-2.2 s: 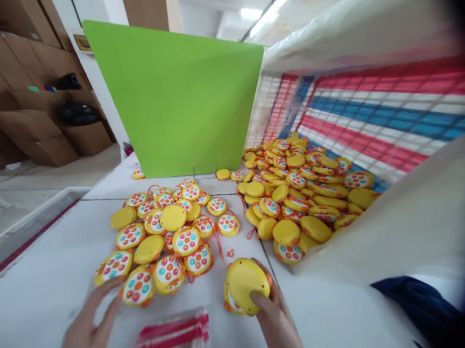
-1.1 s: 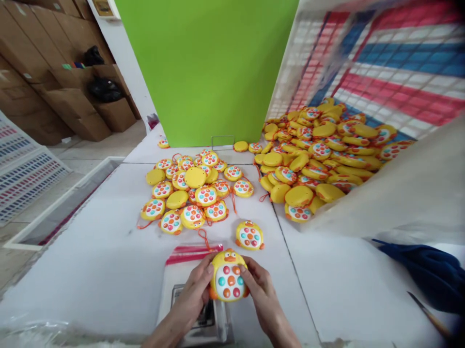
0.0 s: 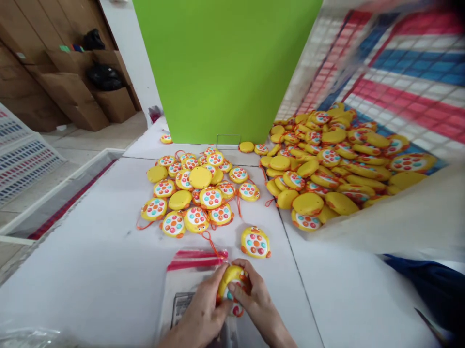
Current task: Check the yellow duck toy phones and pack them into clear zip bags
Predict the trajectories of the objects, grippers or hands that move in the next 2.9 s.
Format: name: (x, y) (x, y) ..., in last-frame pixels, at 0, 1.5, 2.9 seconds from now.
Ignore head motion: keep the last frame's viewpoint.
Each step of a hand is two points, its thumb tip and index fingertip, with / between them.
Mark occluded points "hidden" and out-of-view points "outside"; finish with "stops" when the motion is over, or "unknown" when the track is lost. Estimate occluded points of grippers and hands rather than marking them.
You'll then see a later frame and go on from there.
yellow duck toy phone: (232, 287) (189, 209) (189, 209)
yellow duck toy phone: (255, 243) (252, 261) (212, 173)
left hand: (229, 300)/(229, 261) (237, 255)/(233, 239) (201, 181)/(203, 185)
right hand: (231, 281)/(232, 266) (250, 269)/(256, 244) (293, 250)/(297, 236)

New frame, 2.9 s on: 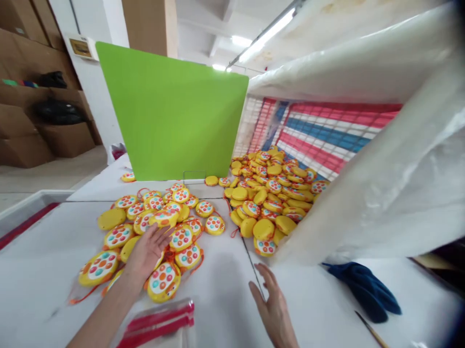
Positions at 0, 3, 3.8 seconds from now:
yellow duck toy phone: hidden (230, 262) (207, 327)
left hand: (163, 224)/(164, 228) (177, 300)/(178, 294) (204, 320)/(206, 301)
right hand: (255, 283)/(257, 267) (241, 261)/(237, 257) (216, 307)/(209, 300)

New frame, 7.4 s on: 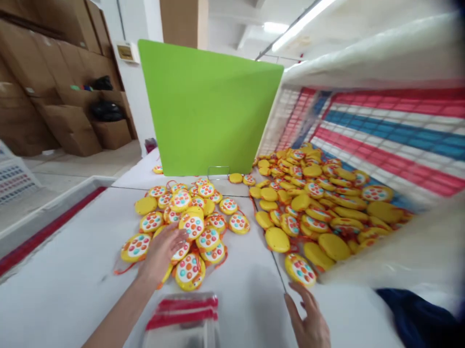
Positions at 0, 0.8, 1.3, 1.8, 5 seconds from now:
yellow duck toy phone: (300, 270) (293, 278) (227, 306) (226, 336) (254, 309)
left hand: (182, 229)/(180, 224) (206, 309)/(209, 306) (217, 299)/(216, 282) (220, 322)/(213, 298) (244, 274)/(263, 286)
right hand: (288, 296)/(289, 286) (290, 285)/(294, 272) (228, 320)/(236, 280) (239, 329)/(231, 324) unknown

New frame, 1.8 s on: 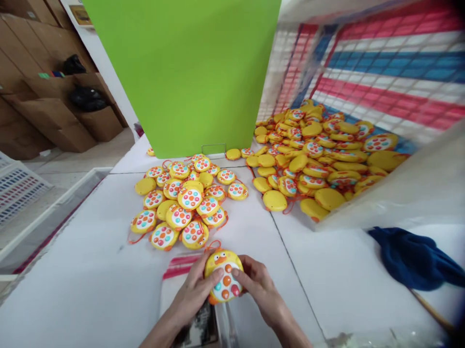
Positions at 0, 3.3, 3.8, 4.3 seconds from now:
yellow duck toy phone: (224, 276) (248, 254) hidden hidden
dark blue cloth: (414, 257) hidden (236, 240) (252, 244)
left hand: (217, 266)/(213, 252) (238, 229)/(256, 237) unknown

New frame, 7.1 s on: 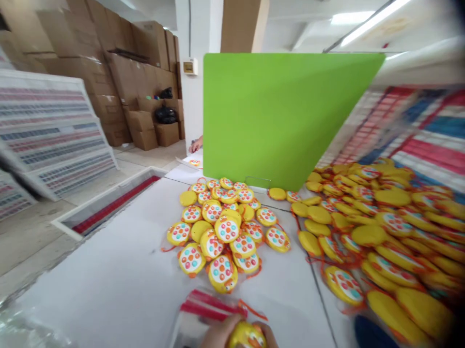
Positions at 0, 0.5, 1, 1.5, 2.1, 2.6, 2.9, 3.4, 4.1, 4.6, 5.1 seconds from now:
yellow duck toy phone: (344, 285) (336, 277) (320, 281) (258, 304) (266, 324) (262, 329) (258, 330) (254, 333) (236, 252) (224, 227) (224, 227)
yellow duck toy phone: (310, 244) (310, 244) (310, 244) (310, 244) (310, 244) (310, 244) (310, 244) (310, 244) (310, 244) (304, 238) (290, 263)

